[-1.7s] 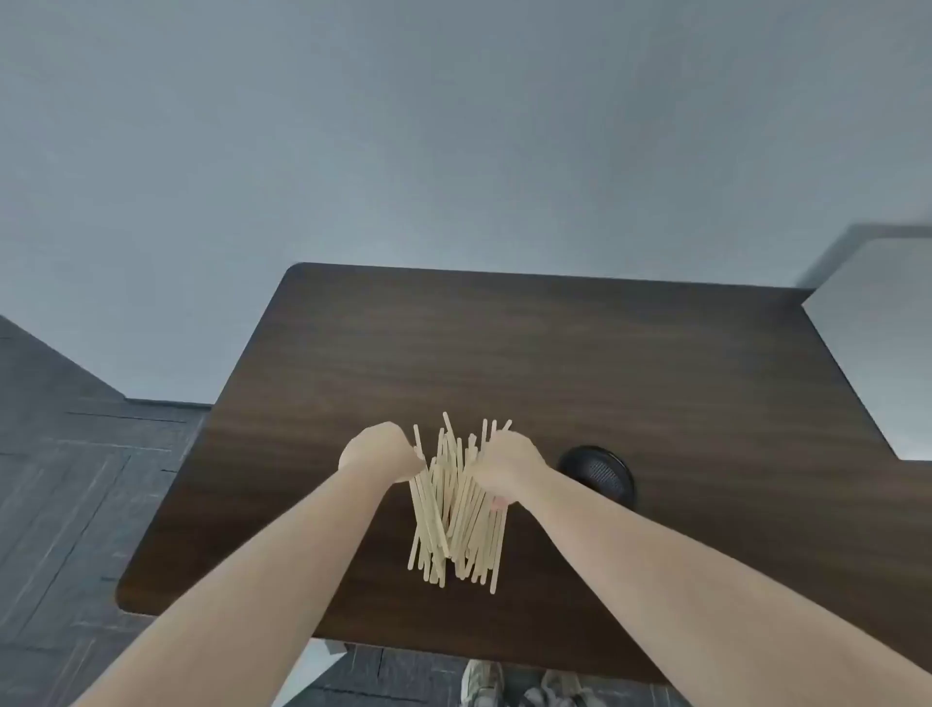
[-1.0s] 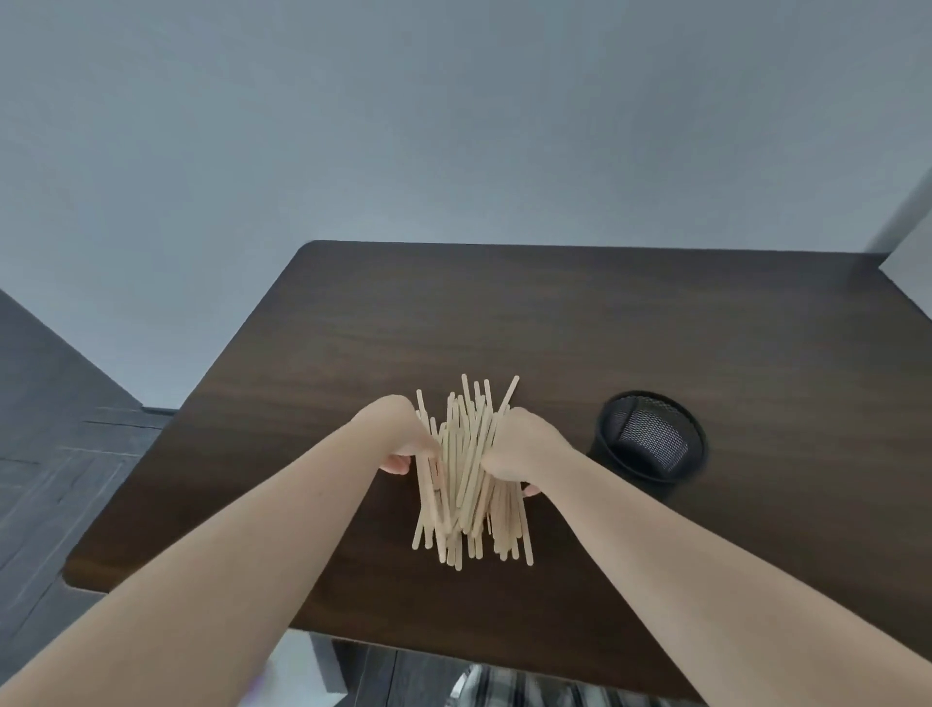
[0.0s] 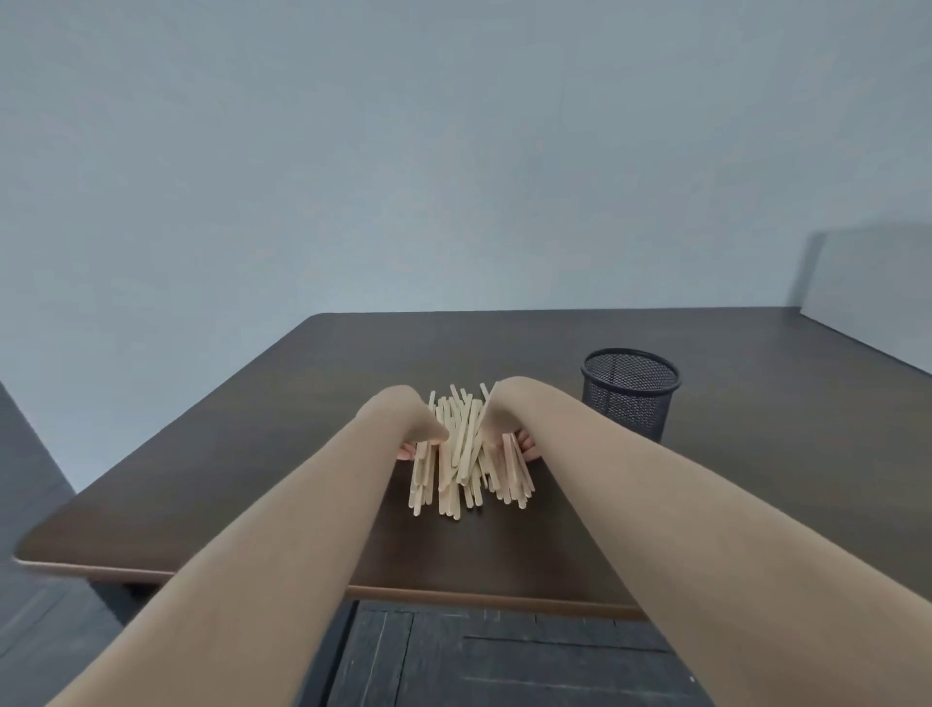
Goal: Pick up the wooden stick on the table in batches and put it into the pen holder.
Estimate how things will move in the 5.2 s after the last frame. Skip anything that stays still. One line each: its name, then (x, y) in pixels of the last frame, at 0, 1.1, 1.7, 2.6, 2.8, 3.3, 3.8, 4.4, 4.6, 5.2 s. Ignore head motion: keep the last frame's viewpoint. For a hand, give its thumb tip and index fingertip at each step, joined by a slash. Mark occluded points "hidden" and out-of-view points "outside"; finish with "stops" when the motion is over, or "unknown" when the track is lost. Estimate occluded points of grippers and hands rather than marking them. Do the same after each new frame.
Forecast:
bunch of wooden sticks: (424, 452) (399, 443) (404, 400) (410, 407) (409, 406) (405, 405) (504, 266) (630, 296) (618, 366) (616, 411)
bunch of wooden sticks: (505, 452) (504, 443) (497, 415) (519, 385) (513, 395) (515, 400) (614, 286) (670, 315) (651, 352) (639, 411)
left hand: (432, 434)/(422, 434) (407, 425)/(412, 438) (407, 373)/(403, 387) (418, 356)/(410, 398) (417, 355)/(409, 397) (412, 350)/(408, 393) (515, 212)/(504, 264) (632, 233)/(622, 280) (618, 246)/(609, 281) (443, 347)/(440, 354)
right hand: (501, 439)/(507, 440) (505, 426)/(494, 403) (498, 413)/(503, 405) (500, 369)/(501, 372) (486, 359)/(500, 371) (491, 331)/(507, 372) (603, 195)/(617, 251) (650, 244)/(671, 281) (640, 256)/(651, 283) (558, 246)/(573, 276)

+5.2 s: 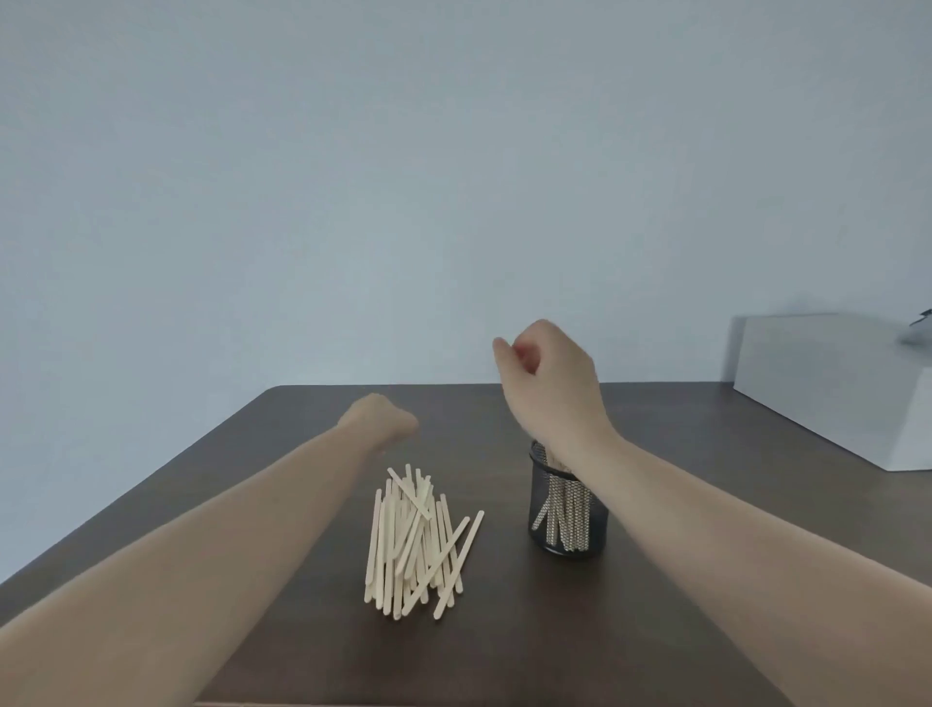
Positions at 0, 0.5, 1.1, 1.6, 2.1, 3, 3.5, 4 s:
bunch of wooden sticks: (379, 547) (379, 547) (367, 554) (355, 555) (352, 552) (343, 539) (335, 434) (359, 476)
bunch of wooden sticks: (454, 561) (454, 561) (459, 554) (460, 553) (471, 549) (462, 511) (461, 447) (468, 472)
left hand: (396, 429)/(392, 437) (387, 538)/(362, 532) (368, 529)/(360, 533) (367, 532)/(355, 532) (360, 529)/(354, 534) (334, 520)/(338, 527) (332, 438)/(341, 450) (368, 434)/(358, 474)
right hand: (499, 342)/(513, 369) (417, 537)/(454, 537) (438, 538)/(455, 532) (440, 534)/(458, 528) (444, 527)/(447, 518) (457, 507)/(462, 483) (443, 405)/(450, 442) (428, 423)/(450, 467)

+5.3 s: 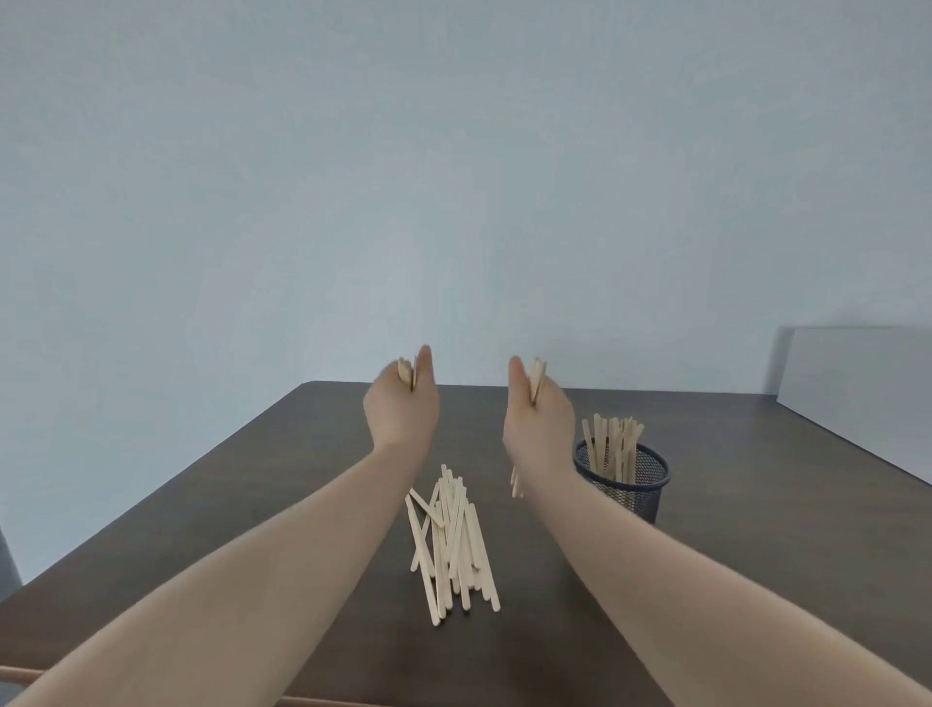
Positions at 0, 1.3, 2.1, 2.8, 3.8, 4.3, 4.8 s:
bunch of wooden sticks: (408, 408) (603, 480) hidden hidden hidden hidden hidden
bunch of wooden sticks: (529, 426) (633, 483) hidden hidden hidden hidden hidden
bunch of wooden sticks: (435, 548) (435, 548) (435, 548) (435, 548) (429, 553) (402, 555) (386, 557)
bunch of wooden sticks: (469, 544) (469, 544) (469, 544) (469, 544) (477, 538) (480, 531) (477, 520)
left hand: (421, 347)/(403, 392) (580, 315)/(573, 331) (441, 477)/(407, 493) (440, 510)/(413, 490) (451, 514)/(420, 492) (415, 510)/(402, 503) (410, 516)/(397, 515)
right hand: (518, 358)/(526, 407) (654, 324)/(646, 335) (457, 522)/(487, 518) (459, 539)/(475, 521) (468, 520)/(476, 495) (475, 510)/(465, 494) (470, 512)/(469, 503)

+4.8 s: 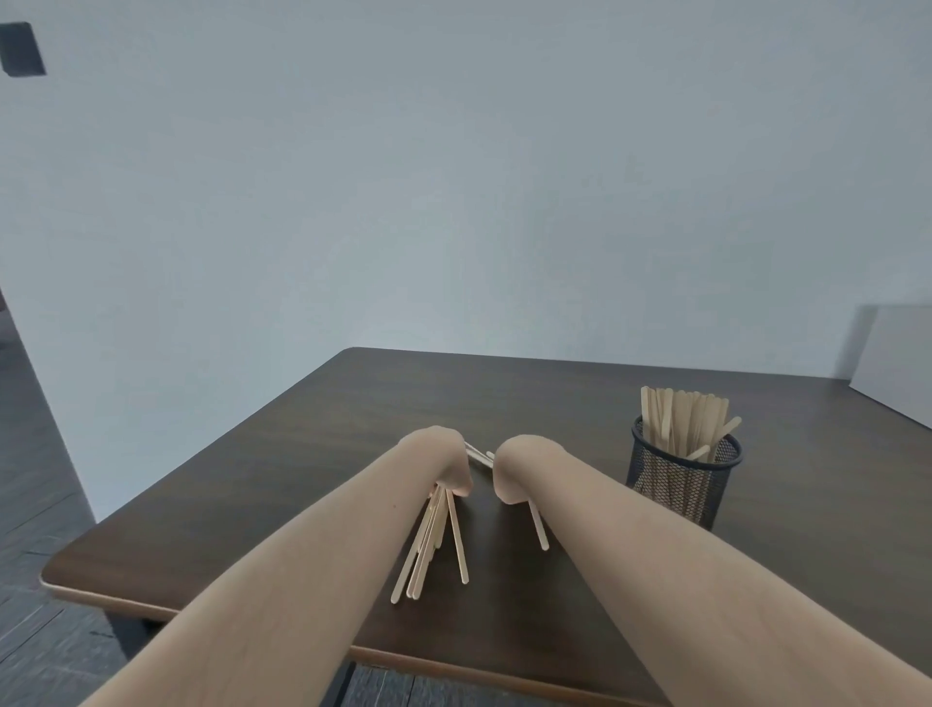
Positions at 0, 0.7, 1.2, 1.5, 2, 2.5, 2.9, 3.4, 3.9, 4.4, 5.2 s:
bunch of wooden sticks: (437, 519) (427, 517) (431, 504) (426, 502) (419, 500) (383, 503) (378, 511) (408, 462) (427, 465) (424, 449) (432, 411)
bunch of wooden sticks: (529, 488) (534, 496) (530, 481) (537, 483) (537, 484) (539, 486) (540, 485) (541, 482) (552, 480) (534, 401) (555, 411)
left hand: (457, 481)/(445, 479) (438, 483)/(424, 476) (432, 490)/(425, 478) (428, 484)/(410, 460) (425, 459)/(416, 454) (454, 464)/(403, 474) (414, 509)/(391, 495) (415, 439)/(409, 442) (422, 460)/(422, 461) (424, 444)/(424, 448) (447, 373)/(442, 391)
right hand: (517, 481)/(515, 472) (521, 489)/(531, 493) (513, 495)/(522, 459) (522, 482)/(525, 465) (519, 468)/(518, 460) (521, 470)/(518, 462) (519, 467)/(517, 462) (521, 469)/(518, 464) (529, 468)/(522, 459) (511, 384)/(522, 411) (518, 394)/(528, 418)

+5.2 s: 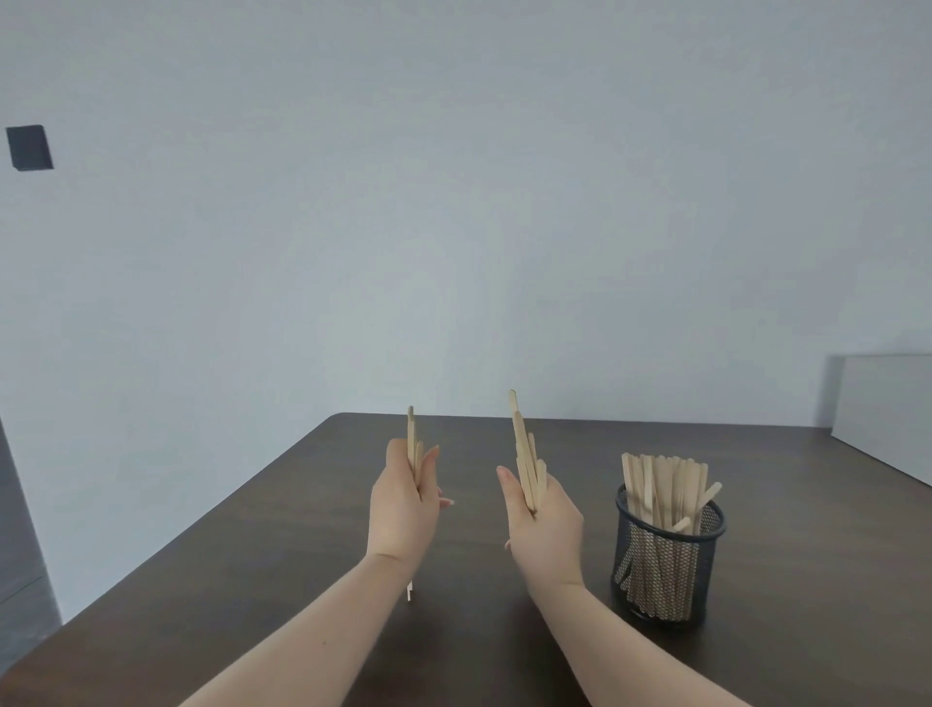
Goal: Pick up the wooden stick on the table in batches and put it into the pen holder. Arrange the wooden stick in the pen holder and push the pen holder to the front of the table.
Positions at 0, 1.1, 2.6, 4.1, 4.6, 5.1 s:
bunch of wooden sticks: (412, 493) (471, 461) (687, 468) (684, 530) hidden hidden
bunch of wooden sticks: (534, 488) (556, 443) (733, 458) (726, 535) hidden hidden
left hand: (429, 447)/(424, 468) (487, 402)/(476, 446) (708, 378)/(701, 400) (647, 383)/(645, 388) (544, 419)/(551, 424) (512, 438)/(521, 443)
right hand: (500, 467)/(512, 491) (524, 404)/(549, 449) (712, 385)/(704, 417) (748, 410)/(743, 406) (690, 498)/(713, 433) (609, 496)/(660, 396)

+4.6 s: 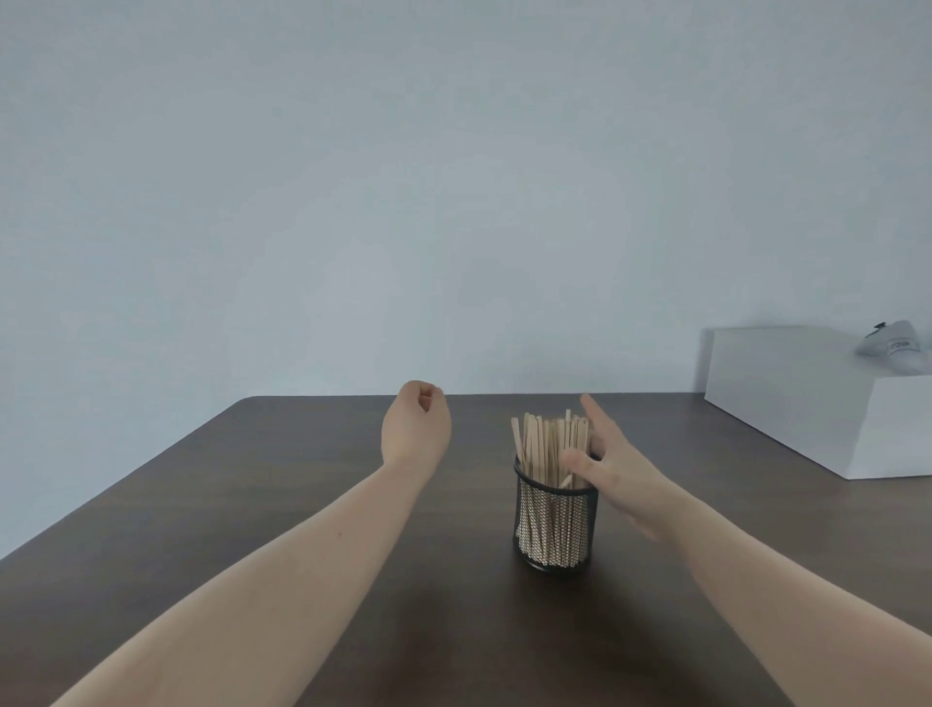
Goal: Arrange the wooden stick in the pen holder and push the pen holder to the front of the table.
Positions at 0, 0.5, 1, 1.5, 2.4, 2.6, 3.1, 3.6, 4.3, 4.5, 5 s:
black mesh pen holder: (555, 513) (555, 513) (555, 513) (555, 513) (555, 513) (555, 513) (498, 476) (487, 464) (479, 460) (484, 452) (483, 450)
left hand: (430, 389)/(438, 394) (401, 409)/(411, 413) (394, 431)/(404, 422) (391, 436)/(403, 427) (387, 439)/(399, 432) (389, 442)/(402, 430) (392, 450)/(405, 441) (399, 452)/(412, 442) (383, 454)/(393, 446) (383, 456)/(392, 449) (397, 460)/(404, 453)
right hand: (551, 453)/(580, 395) (483, 456)/(537, 364) (497, 424)/(506, 415) (508, 385)/(509, 390) (529, 377)/(536, 369) (523, 502)/(512, 447) (470, 479)/(522, 446) (458, 480)/(546, 438) (467, 498)/(478, 451) (457, 475)/(500, 438) (473, 494)/(519, 437)

